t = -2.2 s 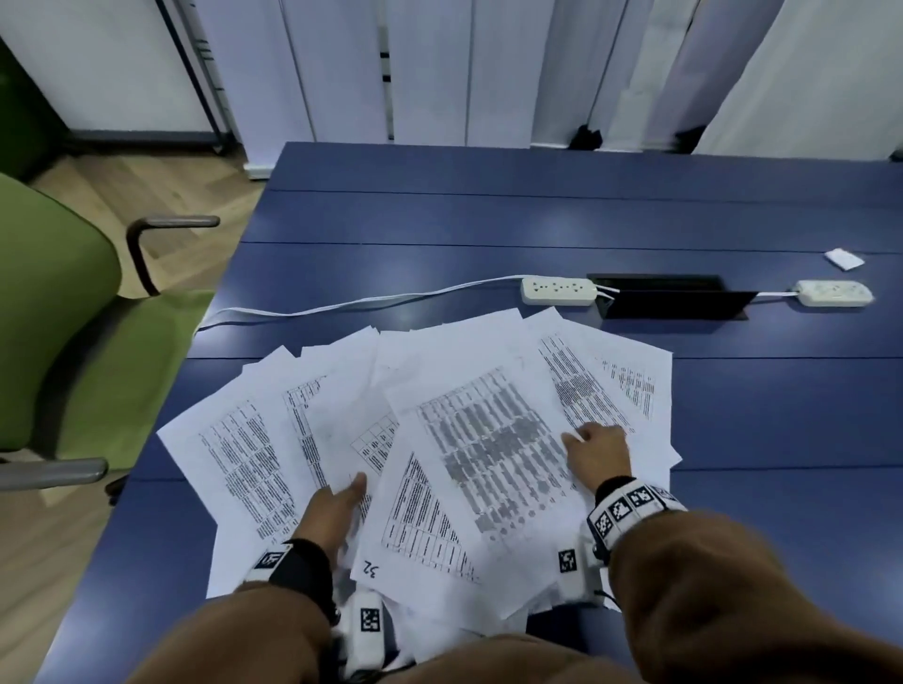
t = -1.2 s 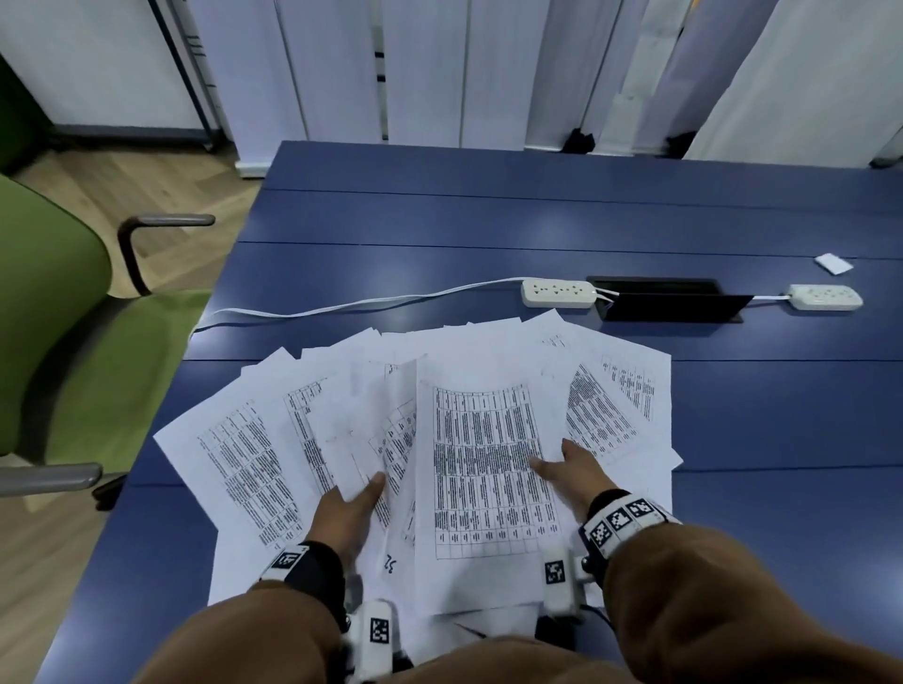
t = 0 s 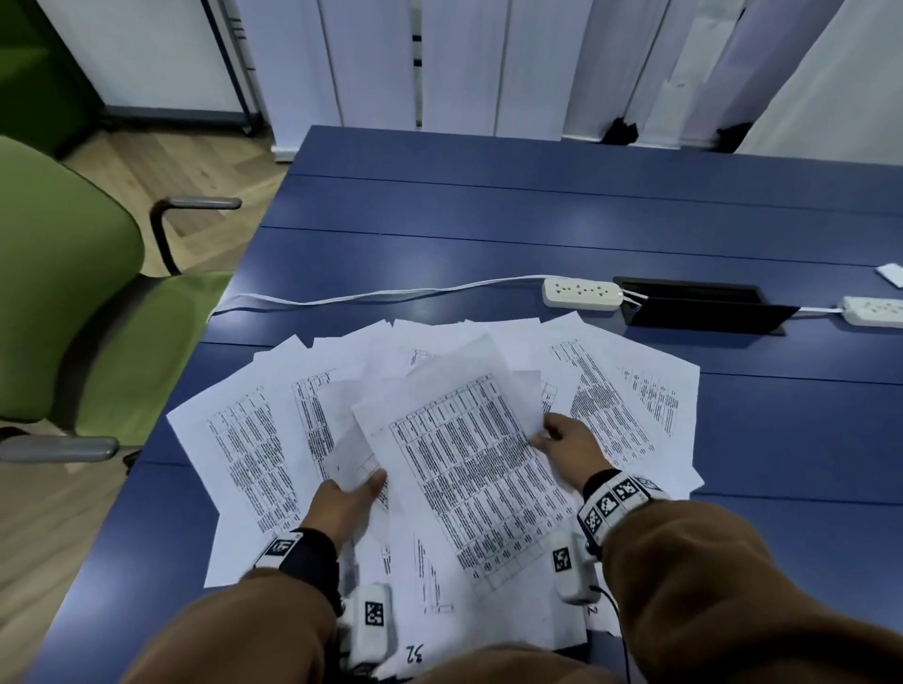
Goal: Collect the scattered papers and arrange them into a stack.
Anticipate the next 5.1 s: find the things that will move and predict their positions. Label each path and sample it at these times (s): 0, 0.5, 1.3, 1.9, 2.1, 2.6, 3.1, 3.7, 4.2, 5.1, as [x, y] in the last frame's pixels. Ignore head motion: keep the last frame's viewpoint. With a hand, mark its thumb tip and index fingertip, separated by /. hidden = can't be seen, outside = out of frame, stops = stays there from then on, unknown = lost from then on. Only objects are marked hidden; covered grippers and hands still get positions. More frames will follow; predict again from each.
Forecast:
stack of printed papers: [468, 487] [457, 494] [474, 471] [457, 482] [455, 489] [419, 483] [420, 489] [434, 490] [425, 493] [426, 492]
bunch of printed sheets: hidden hidden hidden [528, 410] [528, 410] [528, 410] [540, 382] [441, 462] hidden hidden
bunch of printed sheets: [600, 398] [600, 398] [600, 398] [600, 398] [600, 398] [600, 398] [600, 398] [600, 398] [589, 419] [631, 376]
left hand: [393, 462]/[359, 487] [386, 459]/[364, 487] [385, 466]/[384, 503] [389, 480]/[347, 446] [395, 466]/[345, 450] [383, 496]/[340, 452] [391, 495]/[345, 459] [326, 455]/[347, 459] [391, 496]/[349, 457] [387, 497]/[346, 457]
right hand: [530, 436]/[530, 421] [490, 457]/[501, 438] [529, 461]/[547, 446] [517, 440]/[528, 432] [532, 459]/[564, 455] [554, 462]/[609, 440] [593, 399]/[604, 397] [516, 480]/[513, 451] [617, 456]/[680, 429] [696, 411]/[698, 408]

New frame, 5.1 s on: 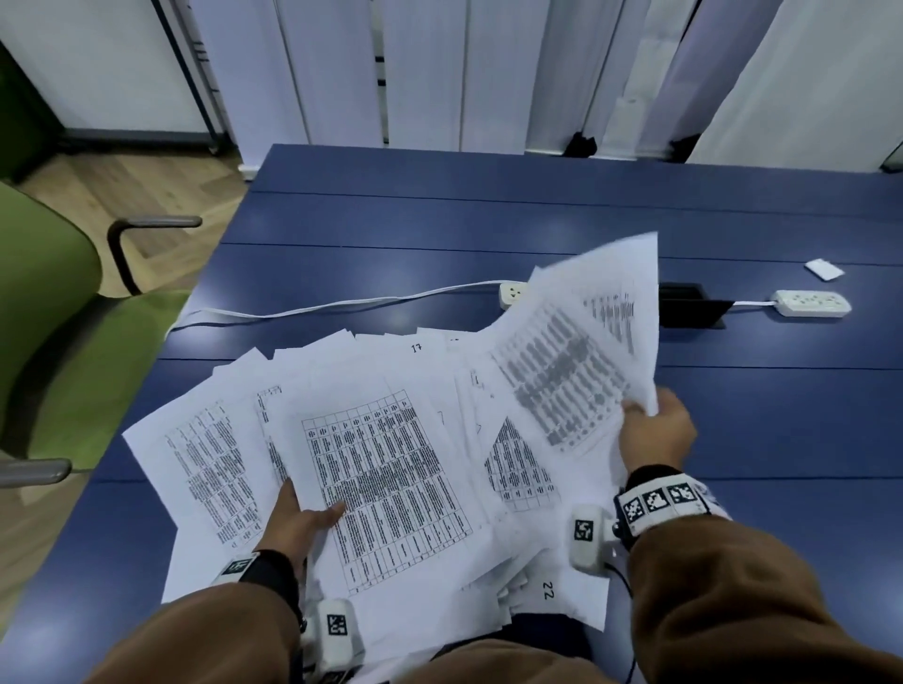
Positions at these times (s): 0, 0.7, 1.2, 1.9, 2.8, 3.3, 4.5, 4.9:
stack of printed papers: [388, 494] [383, 485] [375, 514] [387, 493] [317, 525] [317, 520] [453, 498] [462, 509]
bunch of printed sheets: [564, 367] [353, 474] [473, 344] hidden hidden hidden hidden hidden
bunch of printed sheets: hidden hidden hidden hidden hidden hidden [297, 440] [359, 333]
left hand: [348, 500]/[308, 464] [353, 484]/[331, 486] [353, 513]/[338, 498] [352, 505]/[304, 470] [276, 551]/[229, 515] [279, 551]/[239, 510] [330, 463]/[306, 464] [333, 352]/[320, 316]
right hand: [634, 398]/[637, 396] [450, 498]/[468, 476] [566, 377]/[552, 369] [450, 480]/[457, 481] [458, 435]/[491, 399] [437, 473]/[448, 463] [493, 481]/[508, 473] [495, 483]/[524, 469]

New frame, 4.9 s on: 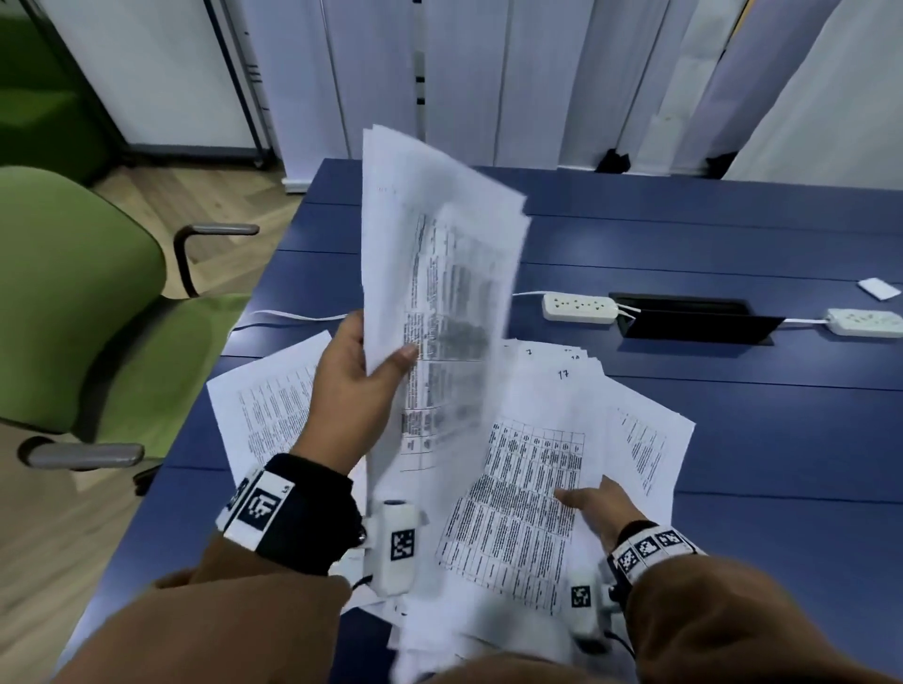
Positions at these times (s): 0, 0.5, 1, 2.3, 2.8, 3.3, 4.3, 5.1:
stack of printed papers: [511, 511] [515, 508] [510, 485] [515, 502] [509, 494] [509, 487] [516, 494] [457, 496]
bunch of printed sheets: [437, 331] [515, 508] hidden hidden hidden hidden hidden hidden
printed sheet with table: [271, 409] [271, 409] [294, 425] [483, 440] hidden hidden hidden hidden
bunch of sheets with reddish print: hidden [384, 424] [384, 424] [384, 424] [377, 437] [379, 382] [375, 443] hidden
left hand: [409, 349]/[397, 316] [469, 486]/[434, 449] [293, 480]/[222, 476] [435, 460]/[426, 435] [343, 460]/[288, 449] [365, 393]/[358, 387] [457, 485]/[416, 456] [408, 502]/[379, 478]
right hand: [546, 486]/[572, 475] [570, 453]/[564, 459] [552, 475]/[578, 471] [607, 437]/[575, 456] [556, 504]/[569, 506] [551, 506]/[564, 480] [559, 503]/[573, 468] [567, 487]/[607, 479]

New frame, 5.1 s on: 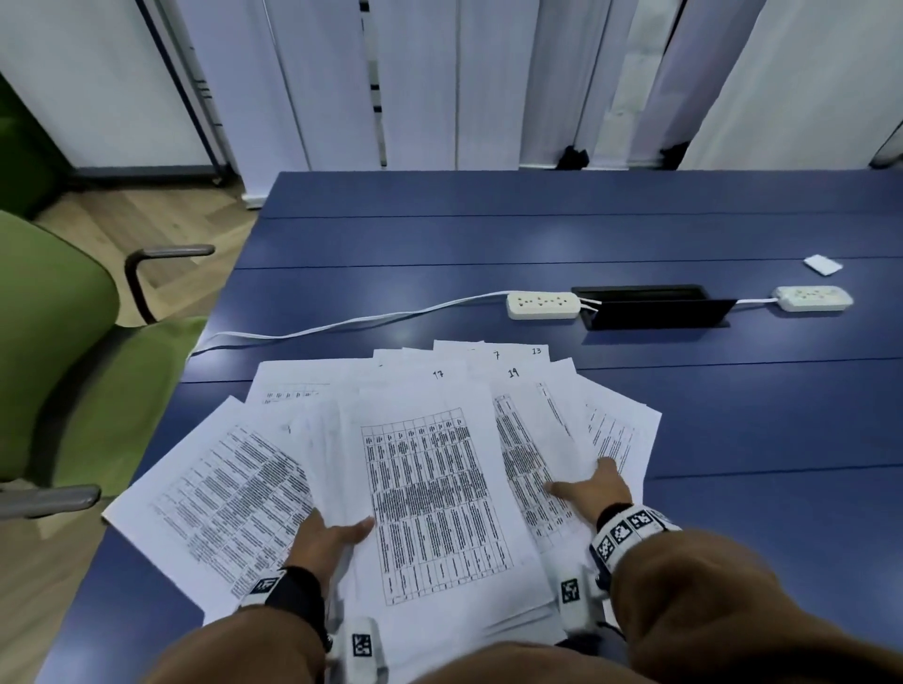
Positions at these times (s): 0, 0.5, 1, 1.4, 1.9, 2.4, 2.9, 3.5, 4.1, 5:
stack of printed papers: [432, 505] [444, 505] [450, 518] [426, 508] [437, 506] [443, 509] [486, 506] [486, 506] [486, 508] [497, 500]
bunch of printed sheets: [533, 451] [586, 381] [482, 449] [423, 503] hidden hidden hidden hidden hidden hidden
printed sheet with table: [226, 508] [226, 508] [226, 508] [226, 508] [253, 497] [254, 496] [294, 499] [319, 491] [339, 474] [504, 504]
left hand: [381, 517]/[352, 494] [387, 514]/[367, 489] [366, 459]/[373, 465] [415, 516]/[360, 473] [270, 514]/[212, 528] [305, 522]/[199, 540] [292, 554]/[218, 510] [331, 512]/[254, 508] [323, 502]/[302, 502] [478, 539]/[419, 469]
right hand: [540, 484]/[580, 471] [682, 378]/[680, 379] [569, 436]/[583, 418] [502, 496]/[536, 470] [494, 493]/[532, 462] [514, 499]/[539, 470] [552, 502]/[589, 488] [563, 506]/[590, 489] [557, 505]/[580, 489] [580, 449]/[574, 461]

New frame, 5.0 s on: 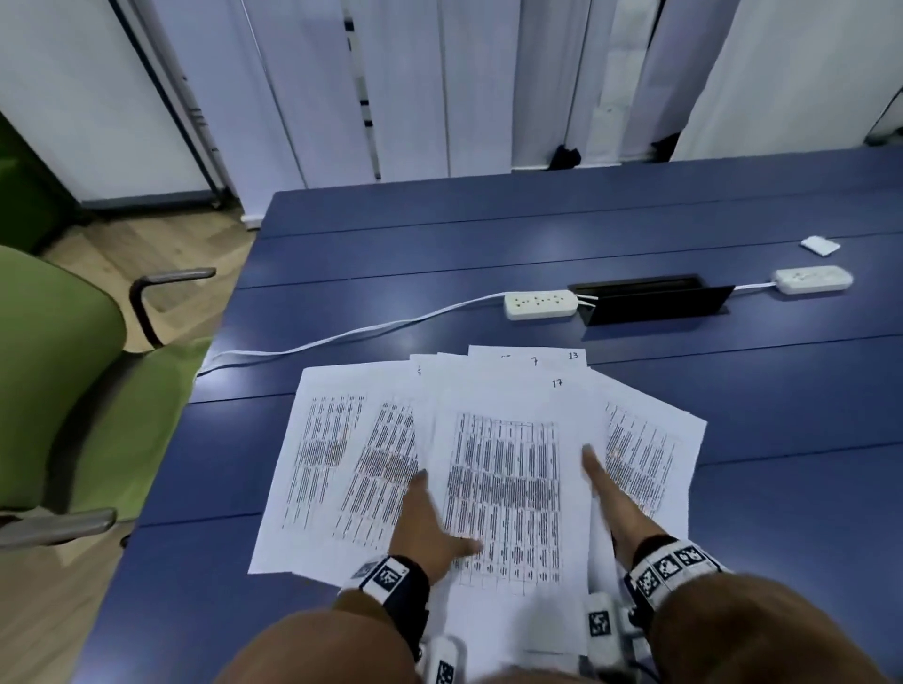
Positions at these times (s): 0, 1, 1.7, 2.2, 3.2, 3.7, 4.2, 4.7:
stack of printed papers: [504, 501] [522, 493] [520, 499] [511, 508] [378, 500] [353, 502] [344, 496] [343, 487]
bunch of printed sheets: [325, 458] [356, 476] [396, 358] [512, 507] hidden hidden hidden hidden
printed sheets numbered 22: hidden hidden hidden hidden [522, 527] [523, 519] [553, 510] [494, 466]
left hand: [487, 541]/[425, 474] [315, 490]/[279, 492] [341, 354]/[340, 341] [464, 511]/[438, 491] [334, 522]/[312, 529] [302, 526]/[301, 527] [299, 512]/[293, 519] [300, 511]/[302, 537]
right hand: [582, 444]/[579, 457] [555, 497]/[575, 485] [554, 492]/[581, 484] [544, 490]/[567, 468] [551, 484]/[592, 463] [621, 473]/[608, 456] [677, 504]/[685, 497] [589, 532]/[598, 527]

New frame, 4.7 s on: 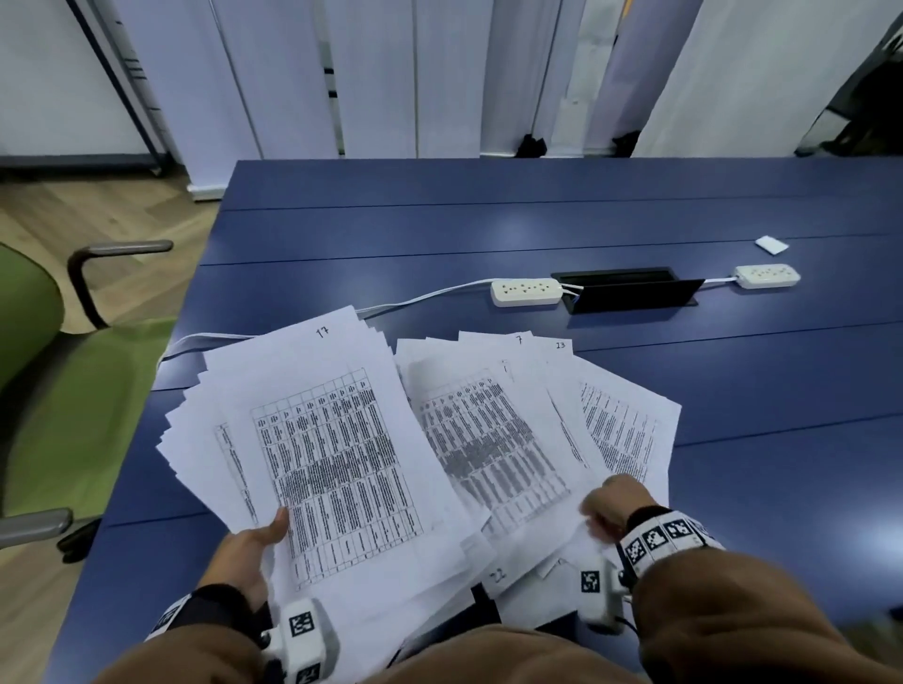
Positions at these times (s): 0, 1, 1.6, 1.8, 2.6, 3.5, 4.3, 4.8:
stack of printed papers: [336, 477] [386, 496] [380, 505] [377, 505] [364, 497] [390, 510] [377, 509] [376, 516]
printed sheets numbered 22: [491, 451] [502, 358] [380, 505] hidden hidden hidden hidden hidden
printed sheet numbered 5: hidden hidden [479, 410] [486, 420] [528, 426] [390, 510] hidden hidden
bunch of printed sheets: [624, 430] [624, 430] [624, 430] [624, 430] [624, 430] [624, 430] [652, 415] [659, 205]
left hand: [295, 503]/[292, 530] [341, 501]/[318, 502] [346, 531]/[325, 505] [340, 530]/[322, 507] [333, 521]/[310, 502] [332, 486]/[318, 475] [351, 528]/[319, 491] [351, 529]/[319, 492]
right hand: [585, 512]/[593, 507] [561, 362]/[563, 351] [473, 446]/[501, 425] [501, 455]/[550, 422] [553, 461]/[594, 445] [431, 508]/[447, 467] [689, 443]/[696, 444] [710, 278]/[726, 267]

